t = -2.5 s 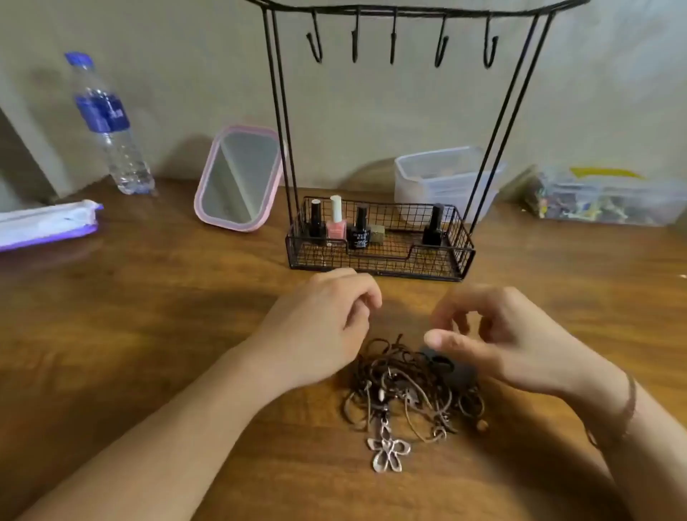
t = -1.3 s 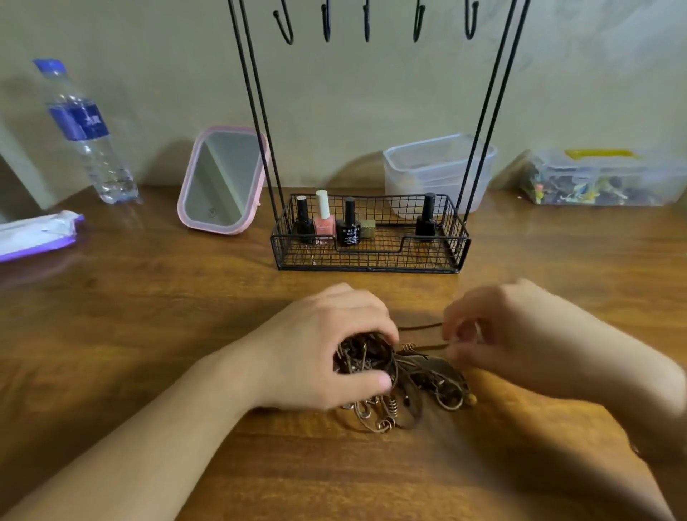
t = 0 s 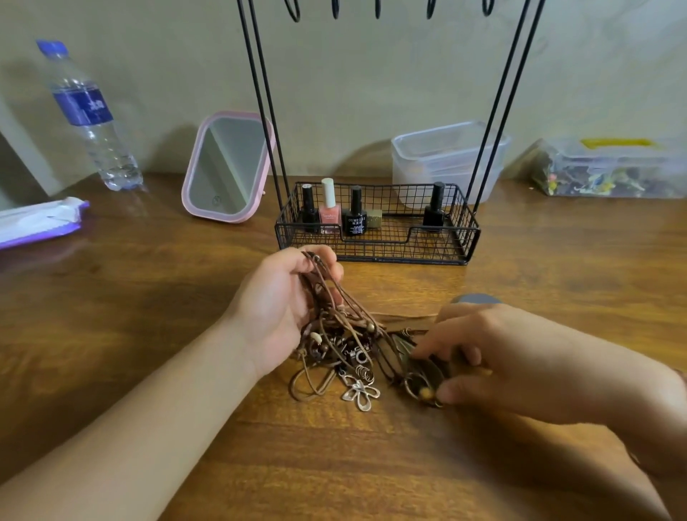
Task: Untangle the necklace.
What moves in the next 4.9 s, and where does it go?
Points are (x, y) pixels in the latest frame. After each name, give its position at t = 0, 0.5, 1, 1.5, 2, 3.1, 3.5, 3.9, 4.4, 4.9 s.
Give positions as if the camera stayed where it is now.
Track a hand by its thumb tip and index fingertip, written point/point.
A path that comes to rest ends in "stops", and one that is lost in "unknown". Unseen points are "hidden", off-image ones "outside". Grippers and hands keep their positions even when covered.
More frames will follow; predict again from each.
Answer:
tangled bunch of cord necklaces: (354, 346) (402, 378) (382, 351) (368, 354) (350, 345) (359, 359) (367, 342) (383, 329) (383, 332) (379, 337)
left hand: (320, 271)/(335, 260) (402, 372)/(414, 346) (402, 299)/(404, 307) (401, 324)/(413, 302) (362, 258)/(378, 269) (386, 311)/(396, 295) (381, 312)/(385, 260) (391, 312)/(403, 243) (376, 308)/(392, 269) (377, 309)/(391, 281)
right hand: (430, 404)/(397, 351) (445, 404)/(416, 381) (419, 308)/(412, 337) (520, 210)/(489, 257) (476, 297)/(450, 271) unknown

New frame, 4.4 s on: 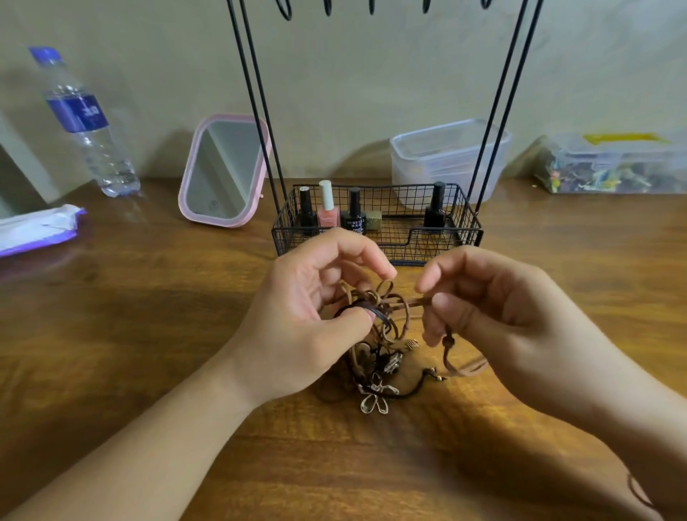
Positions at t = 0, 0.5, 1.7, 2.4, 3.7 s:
tangled bunch of cord necklaces: (382, 342) (378, 348) (385, 371) (380, 373) (392, 390)
left hand: (375, 315)/(391, 275) (376, 316)/(390, 288) (423, 315)/(425, 285) (385, 268)/(399, 280) (407, 340)/(425, 345)
right hand: (431, 301)/(420, 301) (405, 329)/(402, 310) (414, 317)/(416, 324) (414, 327)/(402, 328) (413, 303)/(447, 285)

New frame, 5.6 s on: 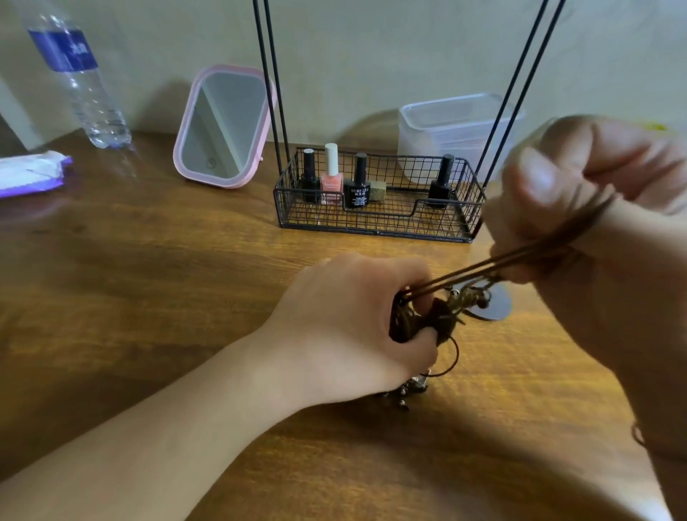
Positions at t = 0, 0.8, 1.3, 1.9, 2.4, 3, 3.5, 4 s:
tangled bunch of cord necklaces: (429, 328) (400, 350) (402, 337) (403, 327) (406, 334) (395, 317) stops
left hand: (451, 335)/(438, 315) (410, 297)/(431, 259) (390, 265)/(431, 244) (399, 259)/(412, 250) (427, 268)/(430, 264) (385, 235)/(396, 244) (387, 246)/(400, 257) (340, 254)/(355, 279)

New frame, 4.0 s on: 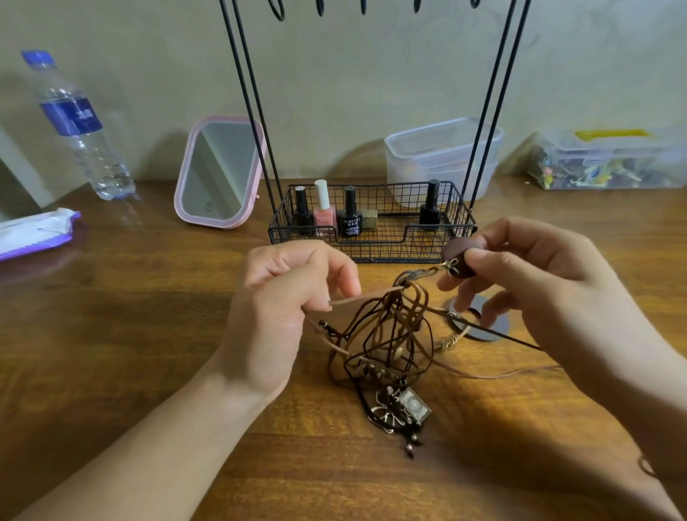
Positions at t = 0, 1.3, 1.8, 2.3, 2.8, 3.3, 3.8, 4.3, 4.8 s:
tangled bunch of cord necklaces: (389, 349) (370, 357) (384, 364) (387, 372) (380, 372) (377, 362) stops
left hand: (328, 294)/(341, 320) (292, 286)/(297, 311) (383, 320)/(389, 303) (386, 324)/(384, 325) (373, 292)/(381, 307) (354, 269)/(364, 293) (336, 243)/(349, 238) (312, 219)/(325, 219) (344, 244)/(361, 237)
right hand: (468, 249)/(458, 264) (561, 266)/(550, 269) (502, 294)/(482, 275) (440, 306)/(440, 319) (397, 338)/(389, 295) (433, 282)/(430, 305) (408, 317)/(387, 291) (439, 269)/(432, 281) (463, 214)/(451, 235)

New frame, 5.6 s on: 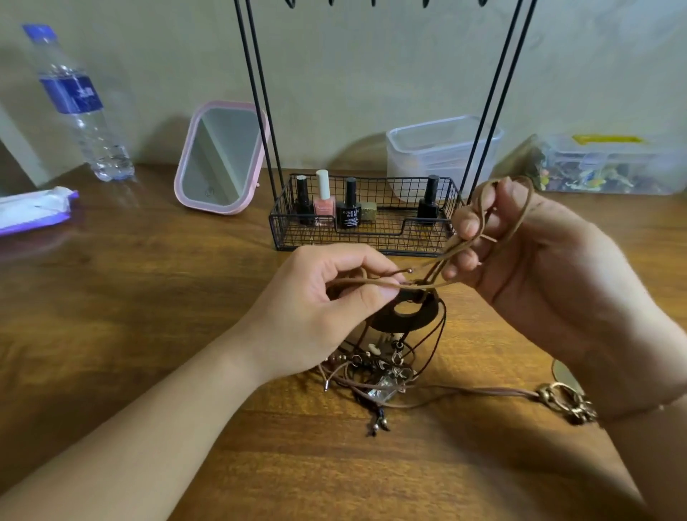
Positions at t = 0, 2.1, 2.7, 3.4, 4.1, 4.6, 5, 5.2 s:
tangled bunch of cord necklaces: (384, 354) (383, 342) (390, 344) (398, 344) (395, 350) (398, 351) (376, 348) (374, 349)
left hand: (397, 288)/(409, 286) (307, 200)/(347, 242) (331, 221)/(378, 266) (311, 203)/(363, 236) (337, 263)/(343, 232) (370, 319)/(391, 315) (328, 262)/(339, 247) (283, 267)/(290, 257)
right hand: (488, 188)/(481, 212) (592, 273)/(567, 243) (415, 264)/(408, 282) (459, 304)/(478, 324) (431, 293)/(421, 289) (417, 288)/(417, 288) (431, 354)/(413, 349) (420, 363)/(400, 325)

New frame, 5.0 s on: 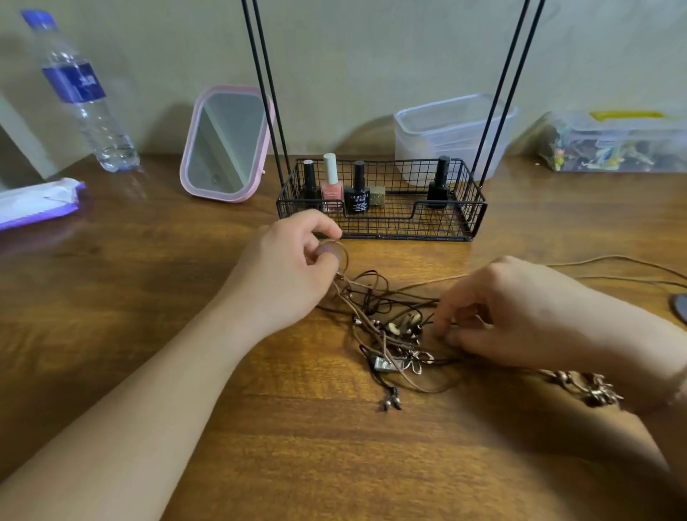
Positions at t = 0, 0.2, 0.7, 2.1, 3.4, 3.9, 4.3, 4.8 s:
tangled bunch of cord necklaces: (389, 333) (386, 334) (404, 336) (376, 346) (364, 335) hidden hidden hidden
left hand: (338, 247)/(349, 231) (292, 253)/(300, 243) (389, 361)/(403, 321) (372, 387)/(405, 283) (377, 225)/(344, 126) unknown
right hand: (446, 337)/(427, 333) (434, 347)/(413, 309) (433, 352)/(428, 336) (414, 365)/(427, 357) (399, 256)/(395, 255) unknown

